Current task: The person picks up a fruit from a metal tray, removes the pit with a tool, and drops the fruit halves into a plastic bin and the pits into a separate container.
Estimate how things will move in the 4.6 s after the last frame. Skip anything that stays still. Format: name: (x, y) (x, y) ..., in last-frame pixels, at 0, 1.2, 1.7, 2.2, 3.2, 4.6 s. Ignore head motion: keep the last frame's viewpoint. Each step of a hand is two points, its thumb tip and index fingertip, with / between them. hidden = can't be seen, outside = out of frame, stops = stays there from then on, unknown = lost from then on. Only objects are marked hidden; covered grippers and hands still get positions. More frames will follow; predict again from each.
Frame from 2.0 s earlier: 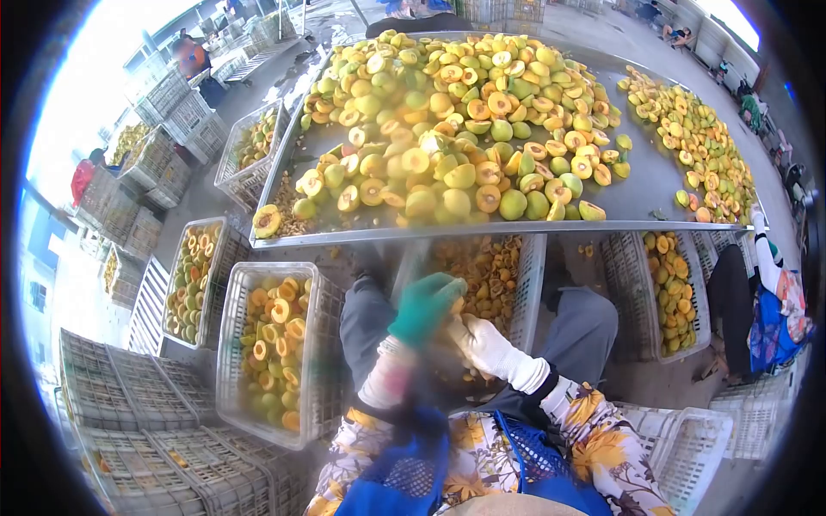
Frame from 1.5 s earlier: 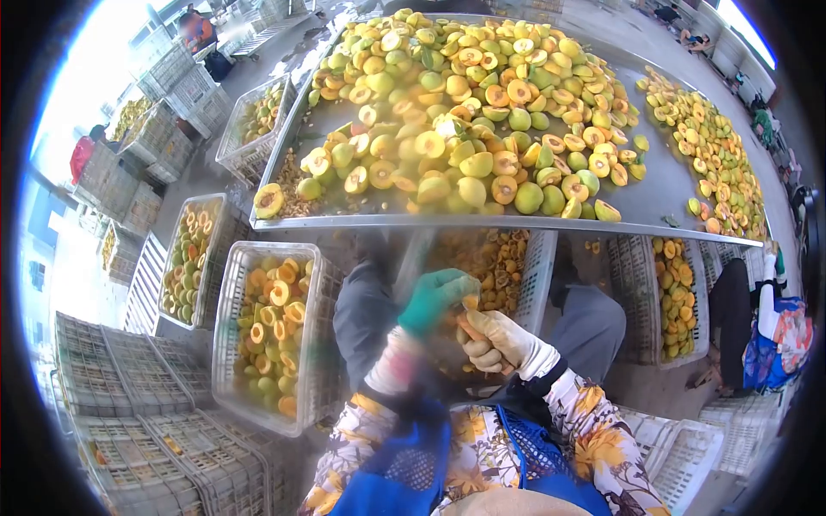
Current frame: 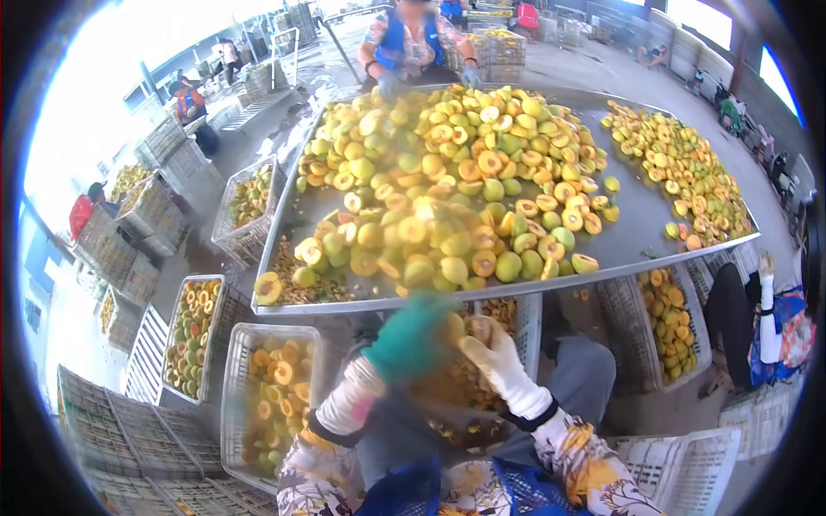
pitting tool with wooden handle: (470, 330) (462, 387) (468, 382) (497, 360) (468, 338) (463, 392)
yellow-green peach half: (450, 329) (452, 363) (464, 358) hidden hidden hidden
yellow-green peach half: hidden hidden hidden hidden (476, 335) (457, 383)
left hand: (441, 339)/(444, 293) (437, 347)/(449, 348) (460, 345)/(468, 339) (307, 341)/(298, 335) (474, 362)/(465, 315) (456, 387)/(454, 379)
right hand: (470, 338)/(472, 338) (459, 389)/(458, 411) (479, 371)/(461, 400) (489, 366)/(501, 363) (477, 335)/(471, 332) (458, 396)/(467, 393)

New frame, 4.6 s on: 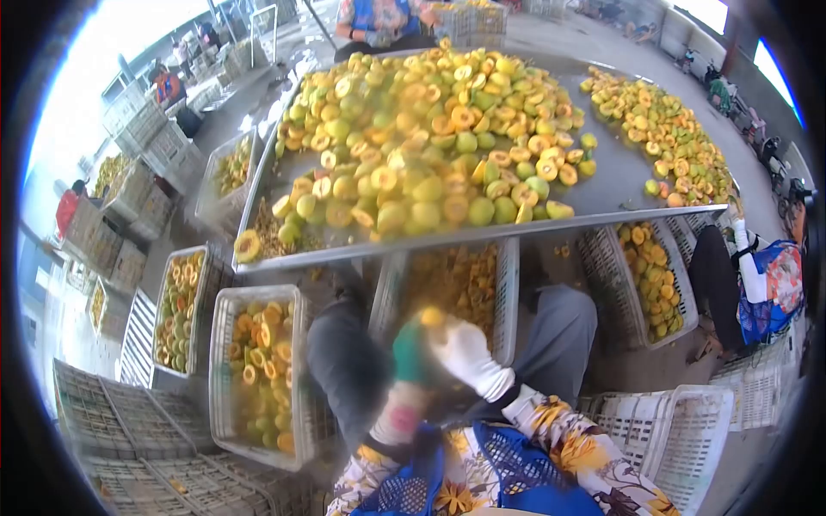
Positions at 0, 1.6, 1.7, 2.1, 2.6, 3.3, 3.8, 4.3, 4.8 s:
pitting tool with wooden handle: (436, 330) (422, 329) (424, 331) (413, 337) (457, 316) (439, 300) (426, 291) (419, 300) (413, 308)
yellow-green peach half: (430, 322) (410, 317) (410, 319) (413, 319) hidden hidden hidden hidden hidden
yellow-green peach half: hidden hidden hidden hidden hidden (323, 233) (406, 281) (407, 286) (398, 298)
left hand: (429, 326)/(427, 320) (394, 303)/(405, 299) (395, 302)/(407, 299) (406, 301)/(415, 301) (276, 304)/(266, 298) (297, 224)/(324, 218) (377, 266)/(401, 258) (395, 279)/(403, 270) (384, 277)/(397, 276)
right hand: (431, 334)/(441, 332) (418, 337)/(430, 338) (417, 339)/(429, 339) (412, 323)/(415, 349) (448, 327)/(463, 327) (439, 307)/(447, 313) (427, 303)/(436, 297) (418, 310)/(427, 310) (414, 315)/(424, 312)

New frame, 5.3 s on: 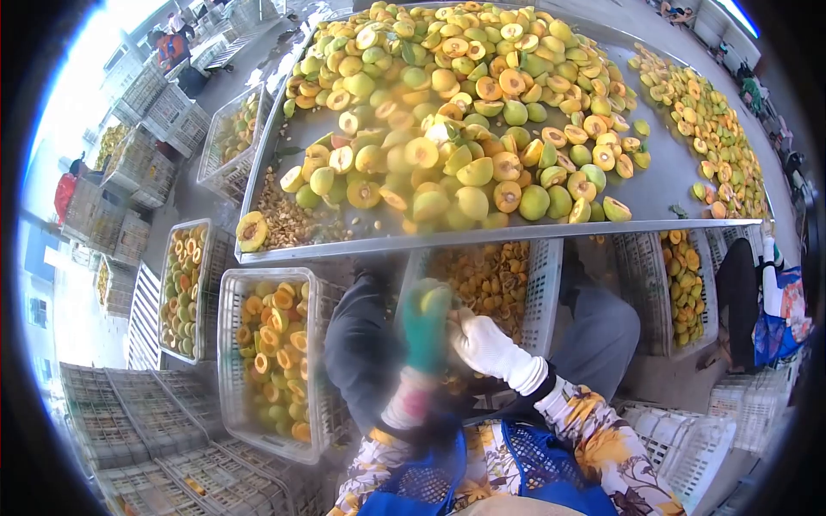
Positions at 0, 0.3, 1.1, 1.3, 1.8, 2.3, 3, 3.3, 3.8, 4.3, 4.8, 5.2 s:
pitting tool with wooden handle: (453, 316) (445, 325) (462, 370) (462, 374) (428, 397) (488, 356) (508, 323) (502, 308) (449, 363) (470, 383) (472, 386) (441, 359)
yellow-green peach half: (435, 302) (438, 312) (455, 337) (454, 340) (423, 366) hidden hidden hidden hidden hidden hidden hidden
yellow-green peach half: hidden hidden hidden hidden hidden hidden (350, 186) (378, 265) (428, 346) (450, 356) (465, 345) (441, 331)
left hand: (436, 293)/(443, 290) (432, 294)/(441, 291) (451, 323)/(459, 316) (449, 325)/(457, 321) (418, 351)/(432, 346) (274, 381)/(261, 373) (379, 206)/(354, 190) (346, 236)/(380, 236) (413, 329)/(419, 322) (424, 342)/(442, 326) (465, 324)/(475, 316) (430, 310)/(443, 305)
right hand: (449, 324)/(457, 327) (438, 329)/(449, 339) (457, 350)/(461, 377) (458, 356)/(469, 381) (426, 383)/(438, 410) (487, 362)/(497, 357) (502, 339)/(506, 334) (504, 329)/(501, 325) (445, 382)/(462, 368) (451, 406)/(454, 383) (474, 375)/(470, 401) (450, 351)/(446, 386)

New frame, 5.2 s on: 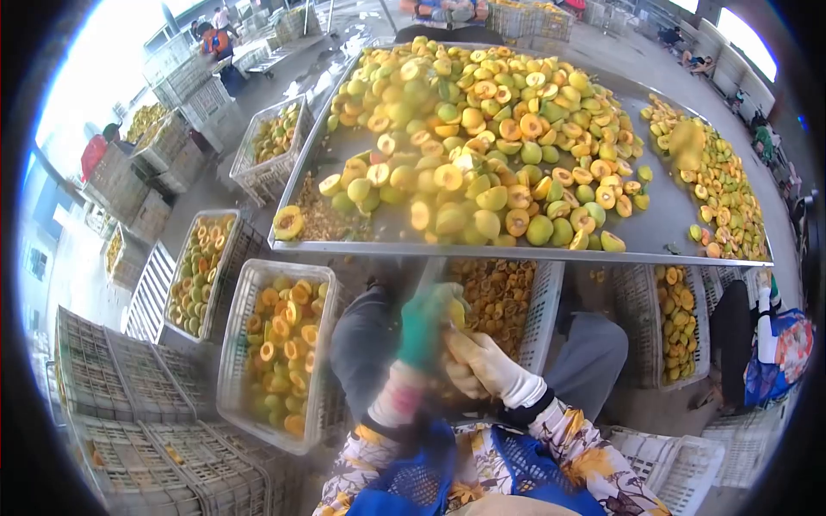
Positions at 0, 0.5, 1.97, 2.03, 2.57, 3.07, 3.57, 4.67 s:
pitting tool with wooden handle: (452, 334) (463, 330) (487, 346) (482, 349) (485, 338) (488, 324) (491, 306) (462, 347)
yellow-green peach half: hidden hidden hidden hidden hidden hidden (407, 259) (456, 323)
left hand: (447, 294)/(457, 293) (458, 299)/(470, 299) (385, 161)/(373, 156) (391, 169)/(386, 163) (383, 195)/(374, 182) (378, 206)/(362, 192) (405, 252)/(401, 235) (441, 308)/(446, 300)
right hand: (460, 327)/(453, 360) (465, 331)/(463, 357) (477, 347)/(487, 351) (474, 350)/(484, 355) (464, 370)/(472, 372) (482, 327)/(483, 321) (491, 320)/(488, 325) (459, 348)/(461, 365)

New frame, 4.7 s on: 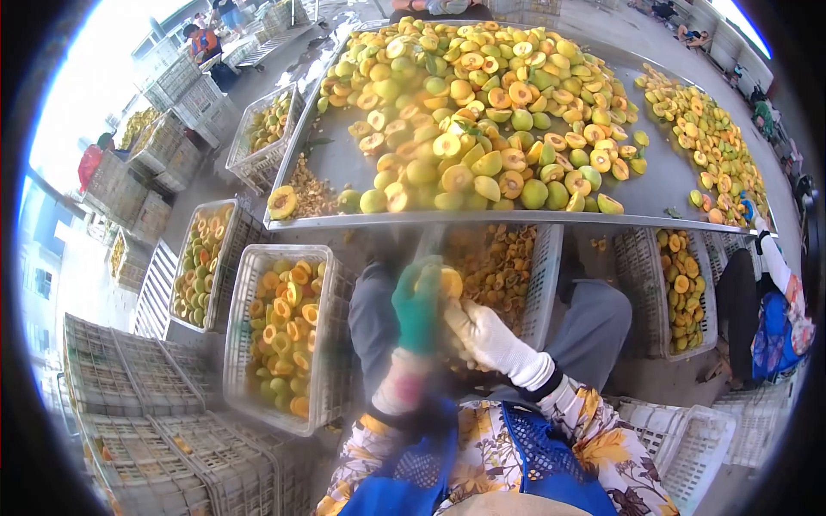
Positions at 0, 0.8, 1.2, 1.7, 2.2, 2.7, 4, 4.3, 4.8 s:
pitting tool with wooden handle: (453, 307) (463, 309) (497, 303) (489, 291) (451, 292) (445, 300) (429, 325) (417, 322) (481, 313)
yellow-green peach half: (447, 284) (391, 270) hidden hidden hidden hidden hidden hidden hidden
yellow-green peach half: (373, 201) (373, 201) (373, 201) (358, 218) (431, 283) (435, 286) (431, 300) (379, 287) hidden
left hand: (430, 268)/(436, 261) (361, 257)/(383, 251) (341, 228)/(335, 214) (338, 206)/(356, 191) (414, 265)/(433, 250) (423, 263)/(430, 258) (428, 282)/(434, 282) (383, 277)/(391, 273) (344, 229)/(326, 213)
right hand: (449, 308)/(454, 327) (477, 294)/(461, 323) (490, 300)/(500, 309) (487, 303)/(489, 306) (450, 304)/(458, 306) (444, 309)/(451, 313) (421, 308)/(431, 335) (431, 306)/(419, 337) (475, 316)/(485, 316)

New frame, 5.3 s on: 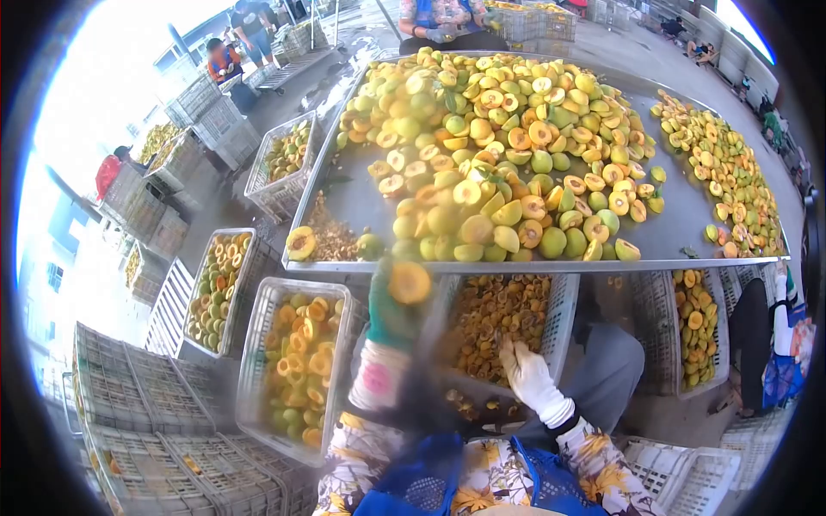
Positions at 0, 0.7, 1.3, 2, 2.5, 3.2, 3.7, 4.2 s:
pitting tool with wooden handle: (505, 344) (458, 361) (488, 360) (502, 358) (451, 347) (489, 326) (479, 304) (487, 350)
yellow-green peach half: (409, 283) (449, 340) hidden hidden hidden hidden hidden hidden
green peach half: (369, 245) (369, 245) (369, 245) (357, 216) (431, 325) (331, 193) (451, 313) (466, 354)
left hand: (379, 259)/(409, 263) (437, 320)/(451, 321) (328, 323)/(313, 311) (353, 215)/(360, 206) (401, 316)/(432, 302) (341, 193)/(334, 178) (425, 299)/(453, 291) (468, 350)/(480, 343)
right hand: (504, 354)/(509, 354) (451, 371)/(461, 369) (485, 368)/(500, 364) (495, 361)/(505, 359) (453, 366)/(460, 356) (488, 335)/(489, 338) (468, 319)/(479, 302) (480, 359)/(484, 352)

